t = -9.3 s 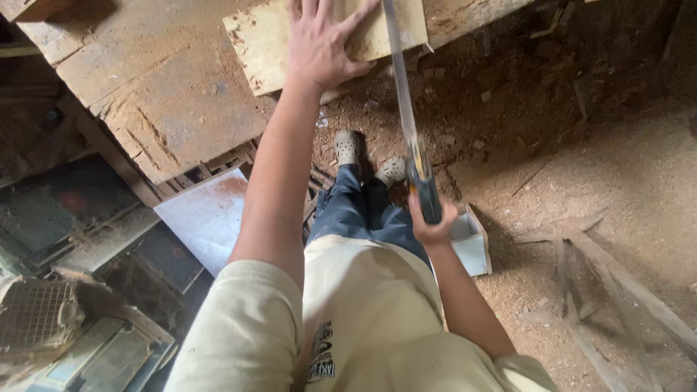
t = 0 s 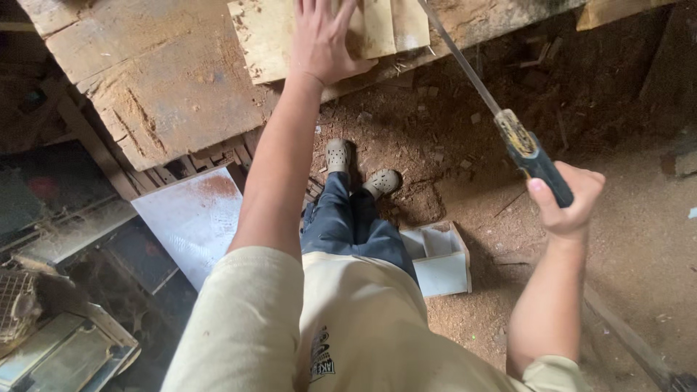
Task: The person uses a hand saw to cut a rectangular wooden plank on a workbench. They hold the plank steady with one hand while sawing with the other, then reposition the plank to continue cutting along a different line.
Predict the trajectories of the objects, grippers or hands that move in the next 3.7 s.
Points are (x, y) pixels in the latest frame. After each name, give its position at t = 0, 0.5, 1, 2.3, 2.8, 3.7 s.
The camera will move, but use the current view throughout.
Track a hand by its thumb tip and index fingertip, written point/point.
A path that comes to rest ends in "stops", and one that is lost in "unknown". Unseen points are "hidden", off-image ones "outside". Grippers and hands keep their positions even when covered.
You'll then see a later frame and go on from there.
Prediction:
hand saw with black and yellow handle: (495, 111) (504, 108) (513, 93) (409, 110) (411, 97) (407, 104)
right hand: (538, 175)/(536, 186) (551, 177)/(553, 189) (548, 161)/(548, 173) (418, 189)/(415, 196) (421, 179)/(415, 191) (428, 183)/(423, 194)

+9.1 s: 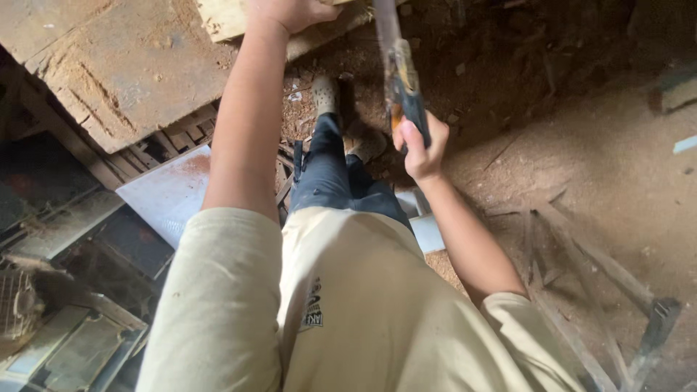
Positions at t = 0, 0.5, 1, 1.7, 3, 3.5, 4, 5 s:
hand saw with black and yellow handle: (392, 46) (429, 88) (433, 74) (454, 40) (480, 15) (483, 7) (476, 8) (401, 31)
thick pale wooden block: (267, 7) outside outside outside (223, 5) outside outside outside
thin rectangular wooden plank: hidden outside outside outside (304, 16) outside outside outside
right hand: (409, 126)/(402, 133) (440, 163)/(433, 164) (445, 156)/(439, 160) (493, 113)/(489, 118) (513, 98)/(503, 108) (515, 95)/(502, 106) (501, 98)/(488, 108) (397, 124)/(394, 128)

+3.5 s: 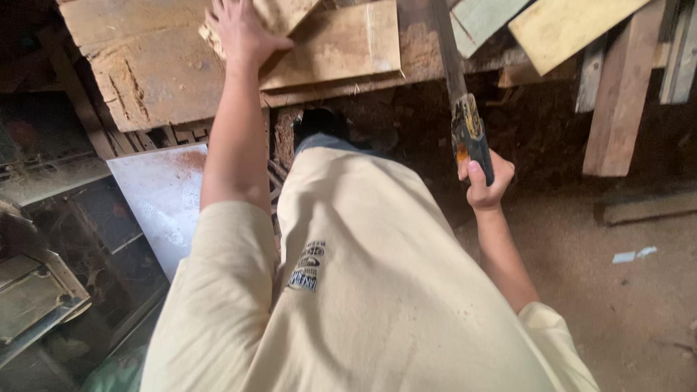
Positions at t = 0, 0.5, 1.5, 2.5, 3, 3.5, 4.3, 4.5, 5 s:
hand saw with black and yellow handle: (458, 93) (454, 92) (395, 93) (391, 119) (399, 120) (395, 124) (393, 144) (391, 145) (377, 160)
thick pale wooden block: (259, 16) outside outside stops
thin rectangular wooden plank: (329, 47) (329, 47) (343, 3) (362, 23) (371, 32) (385, 15) stops
right hand: (473, 162)/(464, 170) (462, 162)/(453, 169) (377, 163)/(375, 166) (376, 177)/(373, 182) (387, 176)/(381, 181) (382, 177)/(377, 179) (368, 192)/(373, 191) (362, 202)/(362, 203) (355, 213)/(357, 214)

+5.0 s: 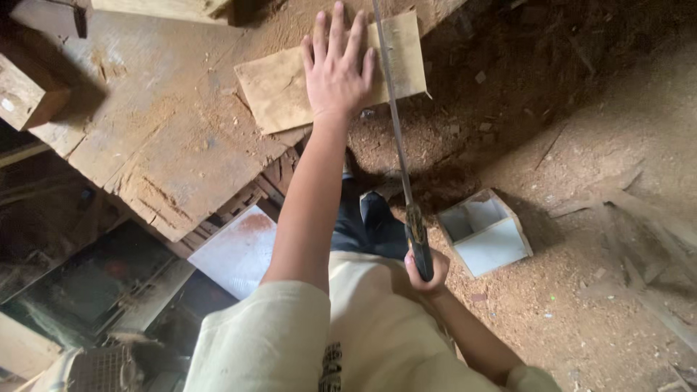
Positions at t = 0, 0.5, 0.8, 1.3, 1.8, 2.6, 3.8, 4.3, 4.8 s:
hand saw with black and yellow handle: (405, 183) (406, 154) (403, 161) (408, 157) (406, 144) (405, 182) (406, 173) (404, 155) (402, 139)
right hand: (408, 248)/(410, 247) (405, 220)/(408, 222) (403, 226)/(406, 225) (408, 227)/(412, 229) (406, 217)/(410, 220) (406, 244)/(412, 247) (408, 239)/(411, 236) (405, 219)/(408, 226) (402, 207)/(403, 209)

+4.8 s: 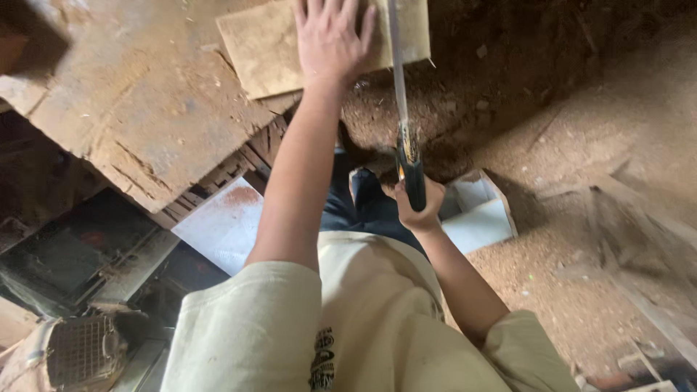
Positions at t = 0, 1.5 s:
hand saw with black and yellow handle: (403, 118) (410, 173)
right hand: (399, 189)/(401, 191) (408, 236)/(410, 238)

